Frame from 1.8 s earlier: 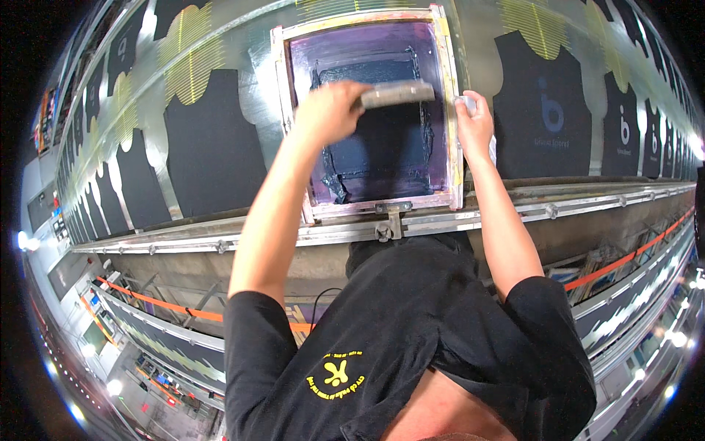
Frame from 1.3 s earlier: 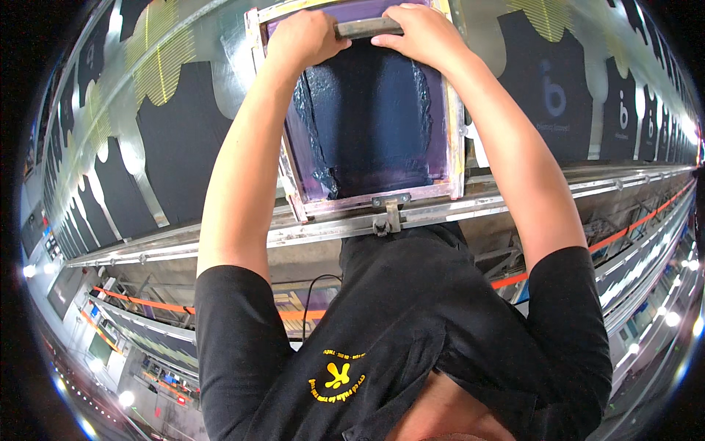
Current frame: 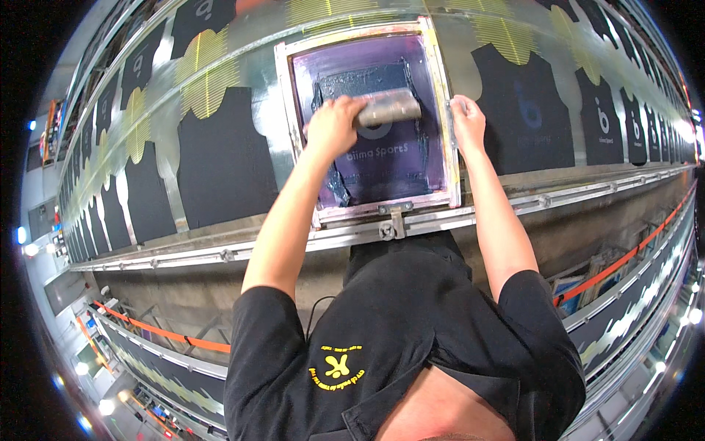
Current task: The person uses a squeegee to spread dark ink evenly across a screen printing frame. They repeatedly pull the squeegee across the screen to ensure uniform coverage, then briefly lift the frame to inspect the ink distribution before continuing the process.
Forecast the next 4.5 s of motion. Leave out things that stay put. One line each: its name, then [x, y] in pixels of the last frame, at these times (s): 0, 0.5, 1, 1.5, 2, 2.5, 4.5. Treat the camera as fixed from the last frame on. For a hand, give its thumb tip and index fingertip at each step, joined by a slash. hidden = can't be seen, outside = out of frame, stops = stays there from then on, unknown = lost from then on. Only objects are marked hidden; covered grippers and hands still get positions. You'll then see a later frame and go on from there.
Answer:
screen printing frame with purple mesh: [369, 121] [354, 128] [227, 159] [231, 166] [205, 170] [205, 170] [147, 195]
ink-stained squeegee: [366, 111] [368, 192] [234, 218] [207, 138] [205, 115] [219, 218] [158, 233]
left hand: [348, 124]/[363, 106] [350, 208]/[359, 182] [226, 232]/[229, 210] [199, 152]/[204, 138] [203, 125]/[202, 114] [214, 222]/[218, 207] [150, 241]/[153, 229]
right hand: [452, 100]/[453, 97] [447, 81]/[447, 78] [291, 127]/[297, 119] [280, 139]/[291, 131] [212, 116]/[219, 101] [239, 221]/[233, 208] [182, 173]/[193, 164]

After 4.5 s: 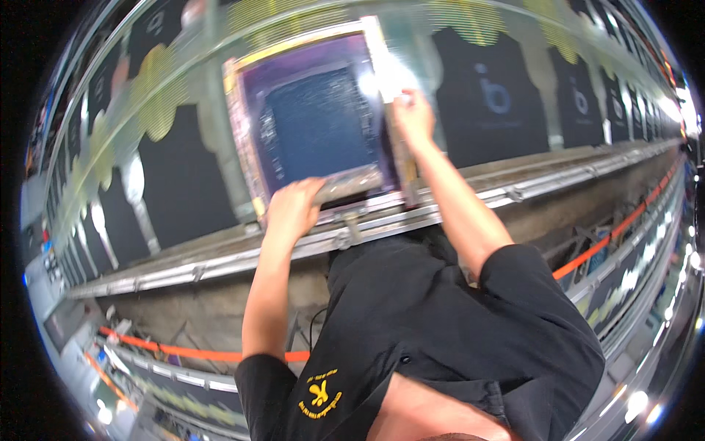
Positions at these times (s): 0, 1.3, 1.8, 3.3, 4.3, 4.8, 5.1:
screen printing frame with purple mesh: [319, 123] [314, 126] [326, 126] [216, 163] [206, 173] [206, 173] [214, 165]
ink-stained squeegee: [333, 189] [330, 190] [311, 73] [206, 192] [205, 175] [202, 173] [195, 134]
left hand: [308, 206]/[319, 183] [326, 201]/[329, 184] [299, 89]/[299, 74] [198, 203]/[202, 186] [202, 181]/[204, 172] [196, 183]/[200, 173] [185, 149]/[192, 133]
right hand: [395, 99]/[402, 92] [355, 192]/[359, 174] [409, 93]/[411, 89] [257, 140]/[266, 131] [221, 173]/[215, 165] [255, 143]/[265, 133] [263, 135]/[273, 129]

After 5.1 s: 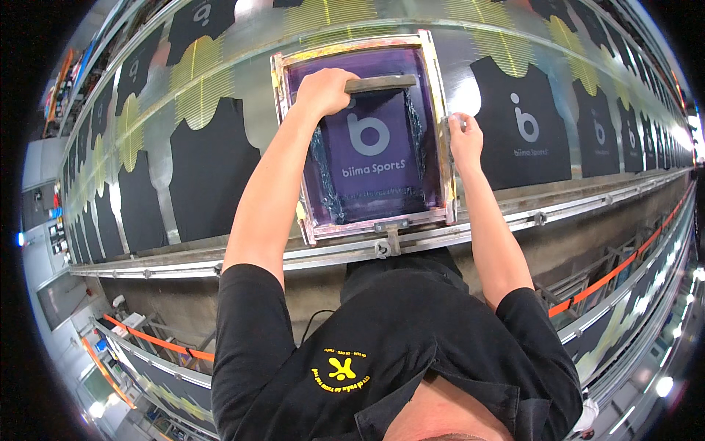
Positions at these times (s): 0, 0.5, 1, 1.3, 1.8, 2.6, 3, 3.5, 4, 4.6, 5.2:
screen printing frame with purple mesh: [367, 135] [362, 134] [248, 154] [220, 172] [227, 176] [214, 176] [214, 176] [215, 173] [186, 182] [145, 204] [156, 203]
ink-stained squeegee: [366, 85] [376, 208] [261, 218] [224, 227] [210, 133] [220, 222] [209, 171] [205, 161] [209, 233] [147, 248] [129, 176]
left hand: [344, 99]/[356, 82] [362, 226]/[375, 199] [249, 232]/[257, 208] [211, 243]/[218, 223] [201, 145]/[205, 131] [214, 229]/[216, 213] [204, 183]/[207, 172] [196, 172]/[201, 155] [204, 247]/[204, 227] [142, 257]/[143, 242] [125, 185]/[128, 174]
right hand: [450, 116]/[454, 114] [449, 112]/[452, 108] [325, 123]/[328, 117] [273, 144]/[283, 137] [280, 152]/[292, 144] [239, 229]/[231, 215] [278, 145]/[293, 135] [281, 140]/[291, 134] [249, 130]/[260, 125] [171, 182]/[178, 174] [167, 194]/[176, 186]

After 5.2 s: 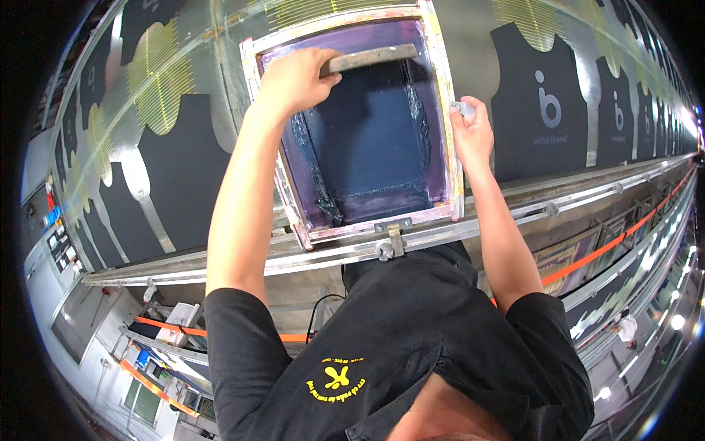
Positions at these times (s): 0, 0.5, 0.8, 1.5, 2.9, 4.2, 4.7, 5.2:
screen printing frame with purple mesh: [357, 123] [359, 130] [359, 130] [359, 130] [353, 121] [216, 155] [190, 171] [190, 171]
ink-stained squeegee: [355, 61] [346, 53] [370, 182] [379, 203] [374, 198] [200, 125] [196, 110] [224, 207]
left hand: [336, 77]/[339, 59] [341, 68]/[329, 53] [349, 189]/[366, 170] [362, 212]/[372, 191] [358, 217]/[367, 195] [191, 140]/[193, 124] [197, 120]/[190, 114] [223, 216]/[222, 202]
right hand: [451, 110]/[463, 101] [372, 61]/[385, 47] [409, 195]/[405, 173] [386, 144]/[361, 135] [462, 89]/[462, 78] [282, 122]/[291, 113] [205, 112]/[214, 100] [239, 205]/[238, 191]

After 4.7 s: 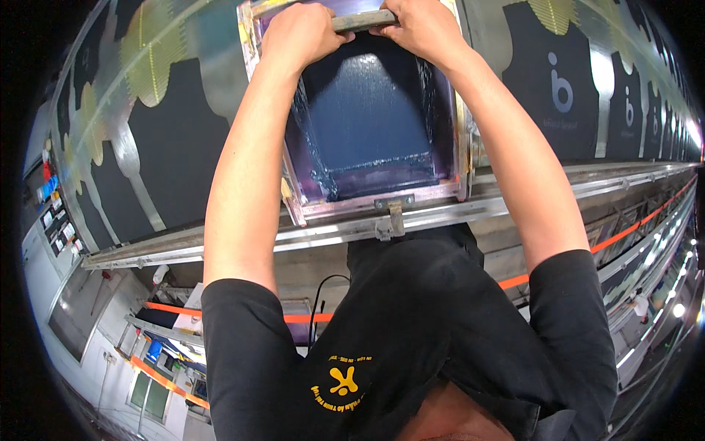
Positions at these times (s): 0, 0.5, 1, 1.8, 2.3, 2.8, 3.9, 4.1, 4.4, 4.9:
screen printing frame with purple mesh: [363, 101] [363, 101] [363, 91] [303, 110] [181, 150] [183, 156] [183, 156] [194, 148] [184, 147] [163, 170]
ink-stained squeegee: [352, 22] [377, 166] [359, 26] [332, 183] [200, 216] [157, 106] [169, 171] [150, 123] [159, 143] [193, 222]
left hand: [349, 37]/[328, 28] [366, 180]/[362, 160] [332, 42]/[341, 21] [312, 204]/[322, 176] [190, 229]/[194, 206] [150, 122]/[153, 103] [163, 187]/[165, 173] [145, 143]/[147, 125] [148, 159]/[154, 137] [190, 234]/[185, 216]
right hand: [376, 28]/[395, 17] [416, 165]/[420, 145] [468, 67]/[471, 61] [431, 45]/[435, 36] [241, 107]/[255, 91] [236, 120]/[252, 104] [224, 128]/[237, 111] [246, 110]/[261, 97] [239, 108]/[252, 94] [208, 104]/[221, 85]

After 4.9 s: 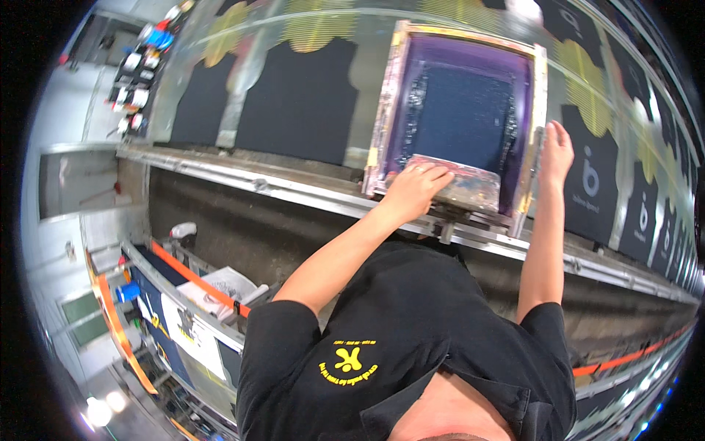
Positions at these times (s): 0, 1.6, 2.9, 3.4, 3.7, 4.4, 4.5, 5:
screen printing frame with purple mesh: [458, 123] [290, 109] [306, 98] [294, 94] [244, 90] [216, 107] [218, 108] [195, 107]
ink-stained squeegee: [453, 185] [305, 48] [292, 78] [273, 151] [224, 141] [189, 101] [196, 81] [202, 61]
left hand: [425, 195]/[450, 175] [297, 59]/[294, 53] [274, 87]/[288, 74] [256, 164]/[267, 143] [213, 149]/[222, 133] [181, 107]/[188, 100] [188, 89]/[194, 82] [200, 69]/[203, 62]
right hand: [547, 124]/[549, 120] [311, 52]/[326, 46] [370, 88]/[380, 88] [372, 72]/[384, 71] [297, 72]/[306, 68] [234, 92]/[245, 87] [235, 93]/[247, 88] [200, 63]/[210, 54]

